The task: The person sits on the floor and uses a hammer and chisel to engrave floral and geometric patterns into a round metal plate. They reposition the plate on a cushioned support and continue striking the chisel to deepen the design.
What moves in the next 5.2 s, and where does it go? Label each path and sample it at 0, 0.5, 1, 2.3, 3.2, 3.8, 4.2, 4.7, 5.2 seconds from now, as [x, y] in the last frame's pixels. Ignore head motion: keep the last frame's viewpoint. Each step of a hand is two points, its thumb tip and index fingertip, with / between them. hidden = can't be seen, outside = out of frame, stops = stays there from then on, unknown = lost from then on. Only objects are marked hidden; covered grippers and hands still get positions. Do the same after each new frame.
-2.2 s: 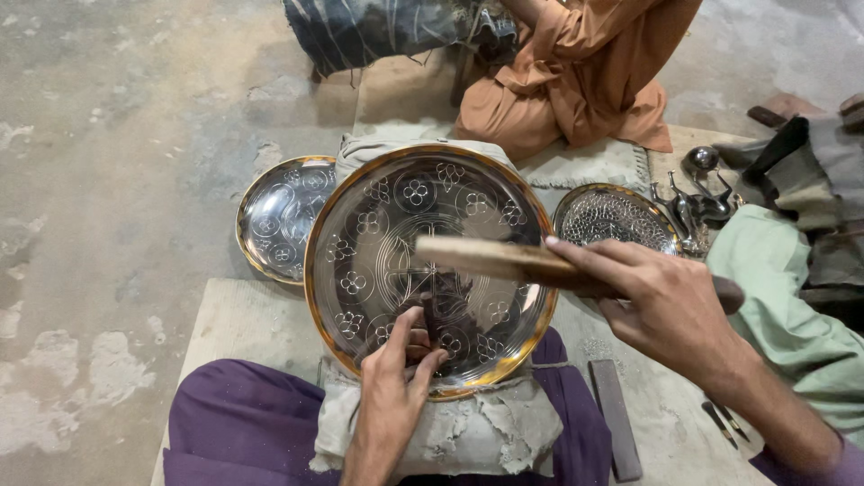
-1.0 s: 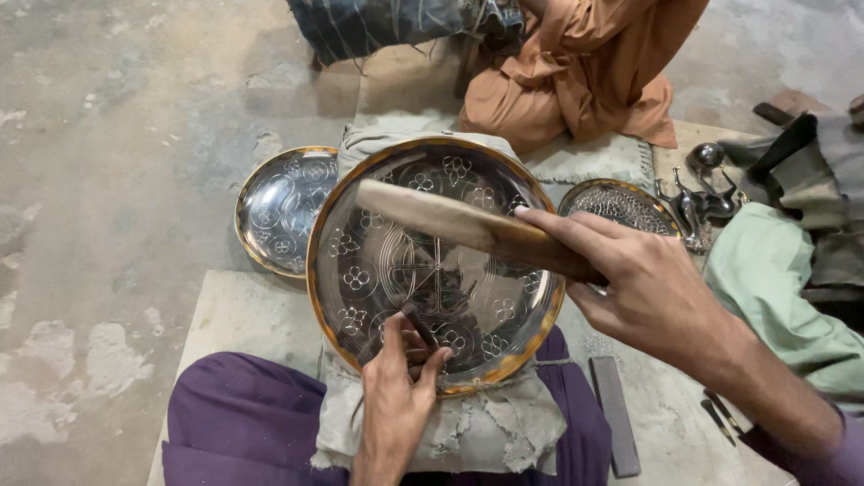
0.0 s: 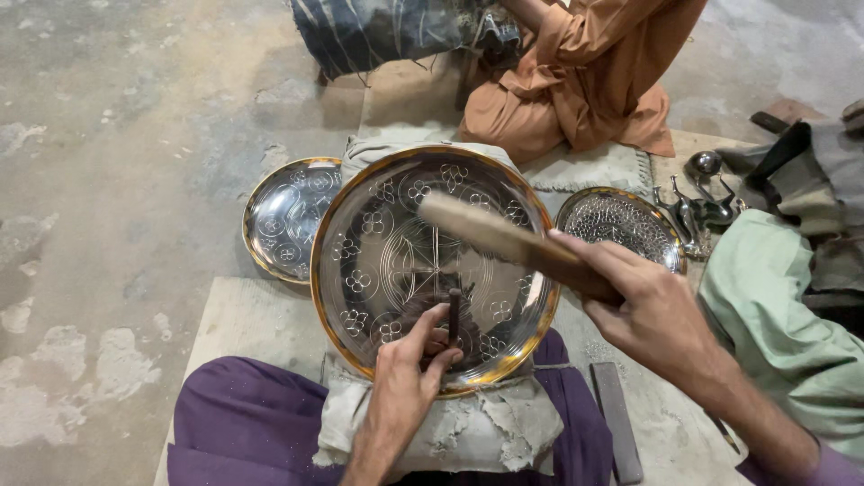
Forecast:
long wooden mallet stick: [540, 254] [625, 325] [621, 355] [561, 302] [581, 246] [524, 239] [479, 227] [480, 227] [493, 222]
small dark metal chisel: [452, 319] [474, 342] [445, 299] [474, 299] [450, 284] [406, 280] [410, 287] [411, 286] [418, 278]
left hand: [453, 350]/[448, 303] [468, 365]/[492, 320] [442, 324]/[450, 283] [451, 321]/[478, 284] [442, 307]/[447, 264] [426, 303]/[407, 268] [426, 304]/[403, 272] [430, 303]/[402, 272] [434, 300]/[415, 266]
right hand: [579, 300]/[553, 233] [611, 371]/[618, 313] [621, 398]/[635, 358] [585, 353]/[595, 297] [580, 305]/[578, 242] [545, 250]/[483, 201] [542, 252]/[484, 200] [541, 254]/[493, 191] [553, 255]/[515, 197]

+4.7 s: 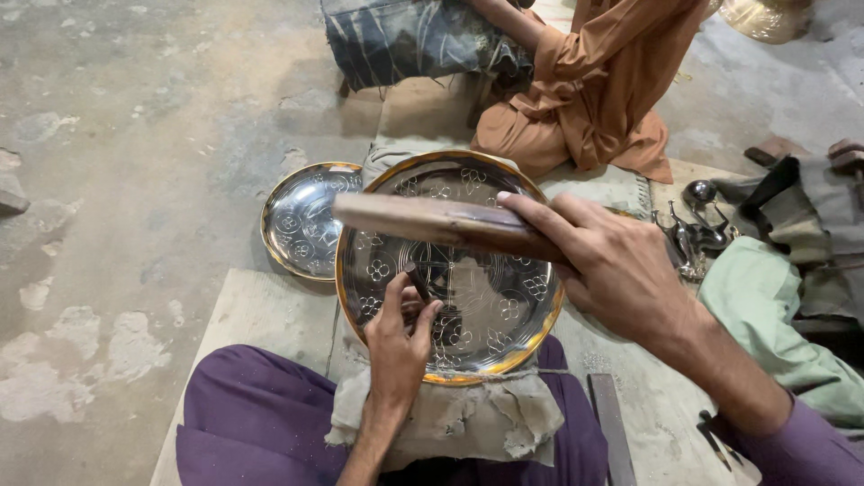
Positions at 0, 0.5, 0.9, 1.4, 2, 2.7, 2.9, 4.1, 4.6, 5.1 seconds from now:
long wooden mallet stick: [493, 229] [504, 228] [560, 275] [563, 322] [651, 334] [482, 247] [482, 249] [548, 283] [572, 329] [573, 300]
small dark metal chisel: [420, 286] [427, 280] [448, 280] [475, 307] [434, 284] [430, 291] [432, 291] [478, 288] [491, 313] [478, 285]
left hand: [437, 304]/[413, 273] [442, 301]/[425, 268] [447, 308]/[451, 267] [451, 320]/[484, 291] [450, 304]/[434, 273] [448, 304]/[430, 281] [450, 306]/[430, 274] [466, 312]/[480, 275] [469, 330]/[504, 301] [466, 310]/[483, 269]
right hand: [549, 258]/[507, 197] [558, 262]/[526, 206] [587, 299]/[565, 244] [577, 356]/[586, 326] [519, 386]/[528, 359] [555, 282]/[512, 218] [546, 269]/[495, 213] [592, 336]/[595, 287] [571, 377]/[590, 346] [581, 374]/[608, 322]

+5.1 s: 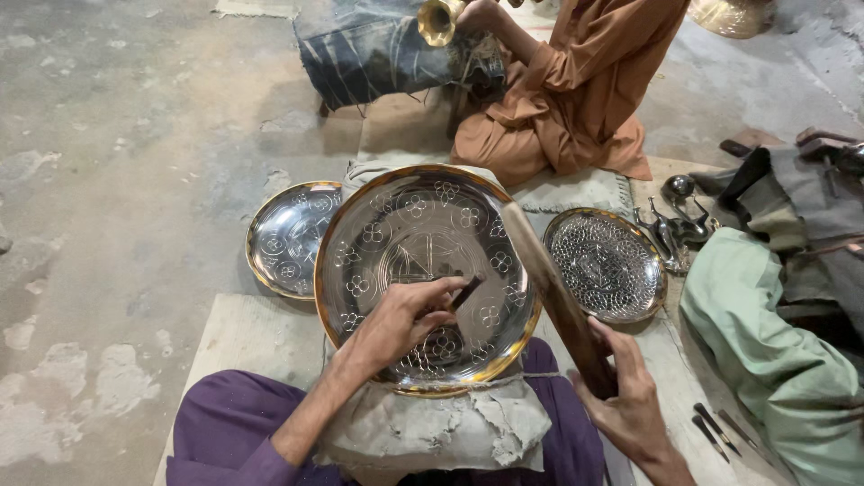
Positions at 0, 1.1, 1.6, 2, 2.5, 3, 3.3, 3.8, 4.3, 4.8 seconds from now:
long wooden mallet stick: [559, 302] [501, 234] [472, 258] [469, 241] [554, 273] [591, 322] [539, 325] [557, 302] [542, 293] [518, 256]
small dark metal chisel: [463, 294] [445, 291] [429, 295] [443, 296] [470, 305] [481, 323] [476, 319] [479, 304] [473, 307] [454, 298]
left hand: [454, 320]/[467, 278] [448, 314]/[445, 275] [442, 317]/[423, 281] [448, 320]/[440, 280] [457, 328]/[473, 289] [460, 343]/[489, 308] [457, 337]/[483, 301] [453, 328]/[476, 289] [453, 329]/[474, 290] [443, 322]/[448, 282]
right hand: [572, 376]/[595, 322] [549, 291]/[554, 247] [531, 285]/[502, 231] [533, 291]/[517, 242] [566, 339]/[581, 308] [564, 370]/[581, 349] [565, 372]/[578, 347] [574, 361]/[589, 307] [571, 346]/[576, 292] [552, 314]/[548, 254]

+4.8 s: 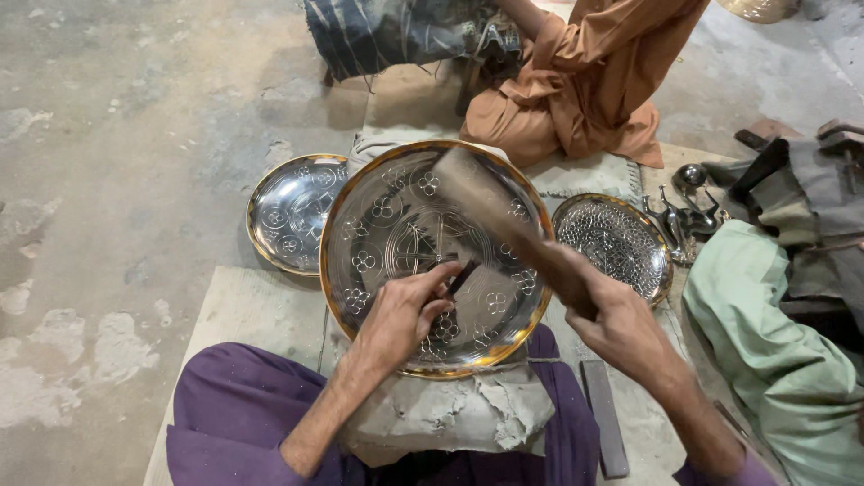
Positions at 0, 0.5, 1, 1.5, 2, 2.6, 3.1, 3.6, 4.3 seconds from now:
long wooden mallet stick: [527, 240] [491, 197] [445, 197] [446, 217] [502, 226] [558, 306] [530, 337] [579, 282] [550, 289]
small dark metal chisel: [459, 279] [441, 274] [420, 282] [422, 284] [442, 278] [475, 307] [464, 327] [450, 278] [469, 290]
left hand: [447, 304]/[454, 263] [437, 303]/[433, 262] [434, 305]/[415, 268] [436, 306]/[419, 271] [445, 310]/[439, 269] [451, 328]/[478, 290] [448, 328]/[484, 313] [443, 305]/[454, 266] [451, 316]/[470, 276]
right hand: [558, 300]/[558, 239] [544, 265]/[519, 196] [532, 252]/[487, 190] [532, 253]/[494, 201] [558, 274]/[549, 229] [560, 343]/[567, 319] [563, 356]/[573, 336] [574, 352]/[604, 310] [574, 337]/[579, 284]

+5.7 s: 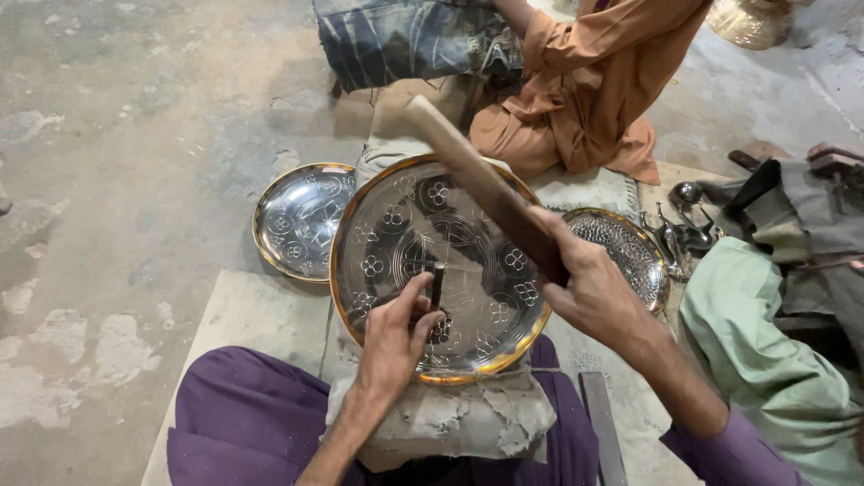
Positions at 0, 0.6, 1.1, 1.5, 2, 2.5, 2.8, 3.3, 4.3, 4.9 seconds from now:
long wooden mallet stick: [497, 200] [443, 241] [425, 230] [501, 266] [534, 306] [579, 372] [567, 330] [559, 273] [495, 252] [496, 222]
small dark metal chisel: [436, 288] [415, 303] [418, 302] [450, 300] [472, 314] [487, 348] [453, 298] [455, 297] [439, 300] [432, 297]
left hand: [438, 314]/[431, 277] [432, 320]/[407, 286] [435, 320]/[416, 289] [447, 325]/[449, 285] [451, 336]/[477, 295] [457, 353]/[491, 333] [445, 324]/[461, 284] [444, 324]/[452, 283] [439, 326]/[435, 285] [437, 328]/[427, 287]
right hand: [542, 273]/[515, 211] [511, 270]/[463, 211] [518, 274]/[472, 220] [559, 290]/[536, 249] [574, 348]/[575, 315] [567, 372]/[575, 359] [573, 367]/[581, 336] [571, 327]/[583, 269] [544, 290]/[522, 228] [546, 290]/[515, 226]

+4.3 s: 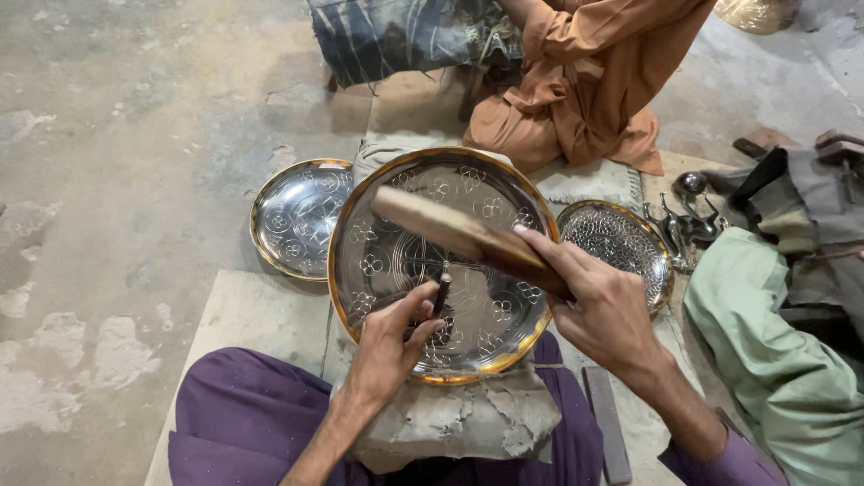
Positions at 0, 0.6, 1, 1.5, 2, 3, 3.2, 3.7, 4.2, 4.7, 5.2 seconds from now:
long wooden mallet stick: [497, 248] [497, 217] [562, 264] [541, 347] [549, 348] [483, 222] [516, 247] [535, 259] [541, 288] [575, 325] [564, 341]
small dark metal chisel: [440, 297] [433, 294] [482, 316] [487, 341] [483, 331] [425, 303] [425, 299] [439, 297] [465, 307] [478, 332] [451, 305]
left hand: [440, 323]/[435, 283] [438, 325]/[428, 284] [461, 337]/[483, 299] [458, 351]/[495, 327] [455, 341]/[491, 315] [439, 325]/[422, 288] [439, 326]/[424, 290] [442, 328]/[436, 287] [452, 335]/[463, 295] [458, 348]/[485, 316] [443, 329]/[462, 291]
right hand: [547, 286]/[524, 224] [549, 286]/[517, 221] [564, 314]/[584, 283] [568, 371]/[580, 350] [570, 377]/[577, 349] [553, 273]/[509, 211] [540, 262]/[508, 219] [562, 278]/[535, 231] [579, 322]/[572, 283] [579, 356]/[587, 328] [593, 378]/[593, 341]

